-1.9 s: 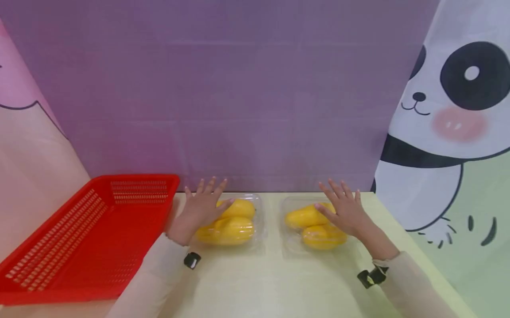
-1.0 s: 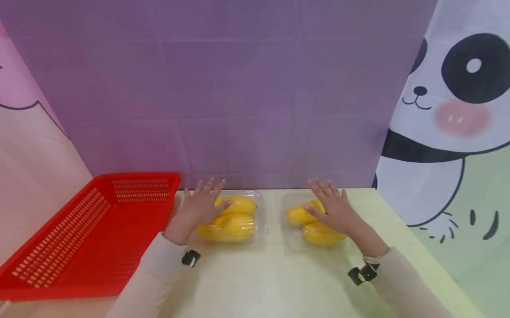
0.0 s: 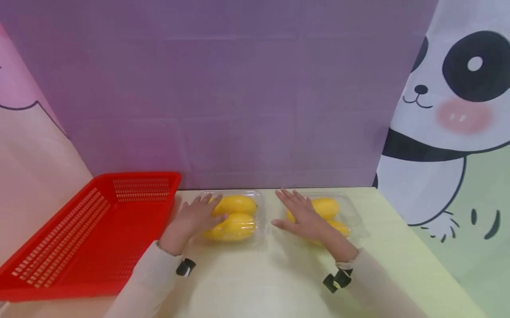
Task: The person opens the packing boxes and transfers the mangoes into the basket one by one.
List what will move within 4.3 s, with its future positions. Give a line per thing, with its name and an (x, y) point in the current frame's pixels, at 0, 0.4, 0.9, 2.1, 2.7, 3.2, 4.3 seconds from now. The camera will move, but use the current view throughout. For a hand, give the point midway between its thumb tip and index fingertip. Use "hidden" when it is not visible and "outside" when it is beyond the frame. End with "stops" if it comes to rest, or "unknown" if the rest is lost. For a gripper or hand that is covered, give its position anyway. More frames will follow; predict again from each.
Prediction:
right hand: (277, 206) (263, 214) (254, 218) (259, 221) (261, 223) stops

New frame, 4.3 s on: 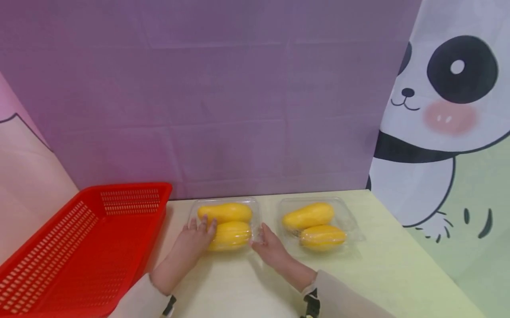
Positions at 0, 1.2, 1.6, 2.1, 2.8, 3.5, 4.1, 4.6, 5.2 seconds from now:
left hand: (210, 230) (211, 228) (210, 229) (211, 228) (237, 229) (245, 229) (248, 226) stops

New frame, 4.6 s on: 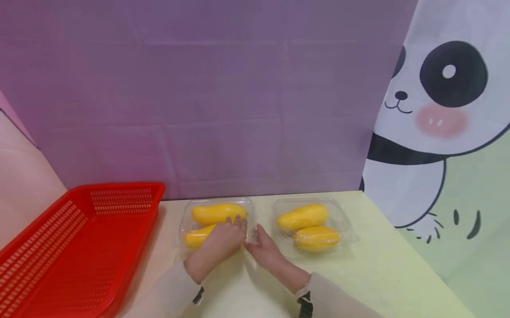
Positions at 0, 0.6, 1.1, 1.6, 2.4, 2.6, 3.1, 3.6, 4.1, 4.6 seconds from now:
left hand: (244, 225) (244, 226) (244, 228) (244, 230) (240, 222) (240, 220) (244, 214) (240, 208) (231, 198) (226, 186)

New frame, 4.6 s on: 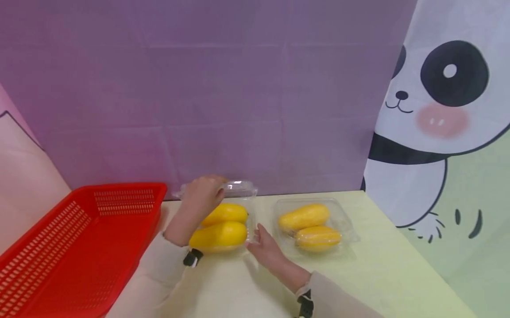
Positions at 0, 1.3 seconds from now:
left hand: (228, 186) (211, 170)

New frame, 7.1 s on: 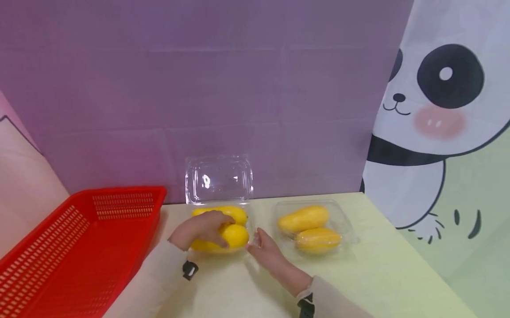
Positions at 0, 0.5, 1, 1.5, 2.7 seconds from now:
yellow mango: (219, 238) (219, 236) (216, 232) (212, 228) (188, 222)
left hand: (234, 235) (233, 230) (230, 226) (227, 225) (206, 219)

